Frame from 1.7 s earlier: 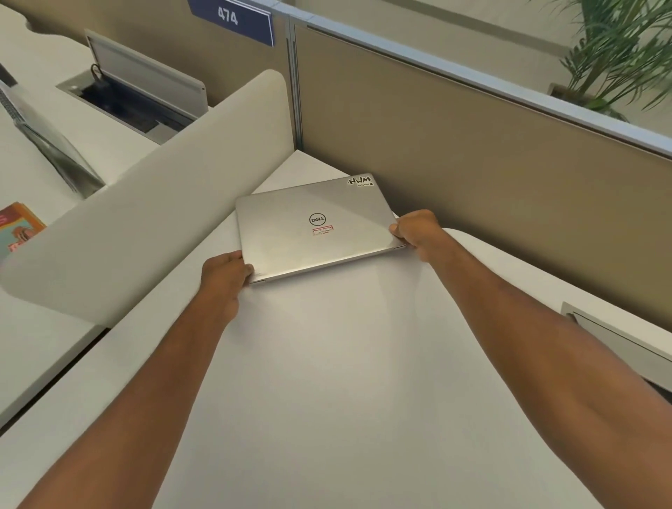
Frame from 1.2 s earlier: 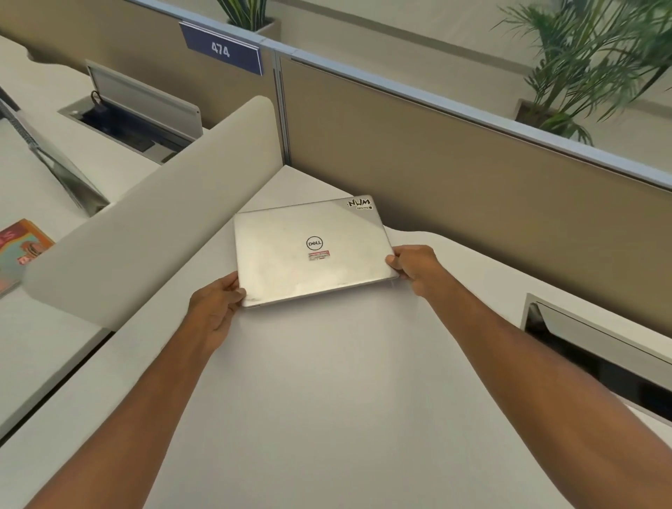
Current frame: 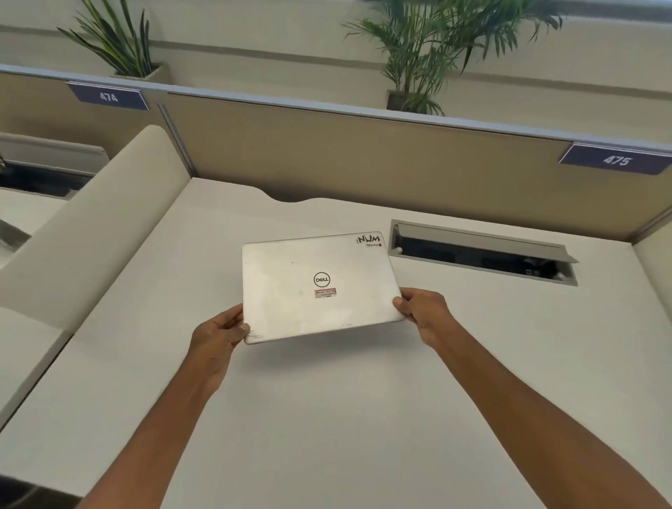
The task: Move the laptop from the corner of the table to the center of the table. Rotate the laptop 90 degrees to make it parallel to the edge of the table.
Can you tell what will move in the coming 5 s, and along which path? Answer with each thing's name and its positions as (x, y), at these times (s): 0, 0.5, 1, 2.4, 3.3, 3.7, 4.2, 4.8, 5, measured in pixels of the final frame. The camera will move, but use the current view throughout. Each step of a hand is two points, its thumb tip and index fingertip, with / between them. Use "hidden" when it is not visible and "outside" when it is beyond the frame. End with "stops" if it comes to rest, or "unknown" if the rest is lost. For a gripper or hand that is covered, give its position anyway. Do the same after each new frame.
silver Dell laptop: (321, 284) (395, 317) (445, 349) (455, 366) (452, 364) (451, 363) (450, 371) (449, 366) (448, 362)
left hand: (246, 331)/(246, 308) (313, 354)/(322, 328) (363, 382)/(376, 357) (379, 379)/(381, 376) (445, 328)/(436, 311) (445, 324)/(439, 311) (436, 319)/(421, 322) (407, 335)/(398, 359) (401, 342)/(396, 367)
right hand: (394, 300)/(394, 291) (471, 355)/(466, 341) (521, 395)/(516, 379) (531, 416)/(537, 409) (450, 405)/(453, 405) (451, 411)/(451, 411) (478, 414)/(474, 418) (498, 368)/(501, 375) (492, 354)/(496, 359)

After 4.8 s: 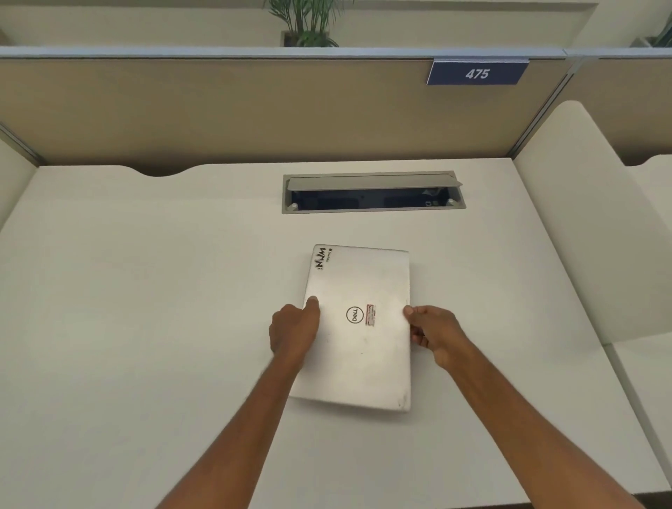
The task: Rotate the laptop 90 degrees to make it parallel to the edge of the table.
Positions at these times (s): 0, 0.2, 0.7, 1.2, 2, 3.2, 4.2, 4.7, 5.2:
left hand: (310, 299)/(308, 323) (305, 307)/(300, 333) (307, 309)/(297, 335) (323, 316)/(305, 329) (358, 269)/(346, 254) (303, 269)/(284, 287) (292, 328)/(288, 308) (308, 370)/(268, 320) (309, 368)/(269, 321)
right hand: (403, 312)/(405, 318) (397, 300)/(401, 304) (400, 304)/(414, 309) (399, 300)/(409, 305) (365, 388)/(367, 388) (420, 334)/(425, 330) (412, 316)/(418, 310) (404, 364)/(431, 325) (404, 362)/(430, 324)

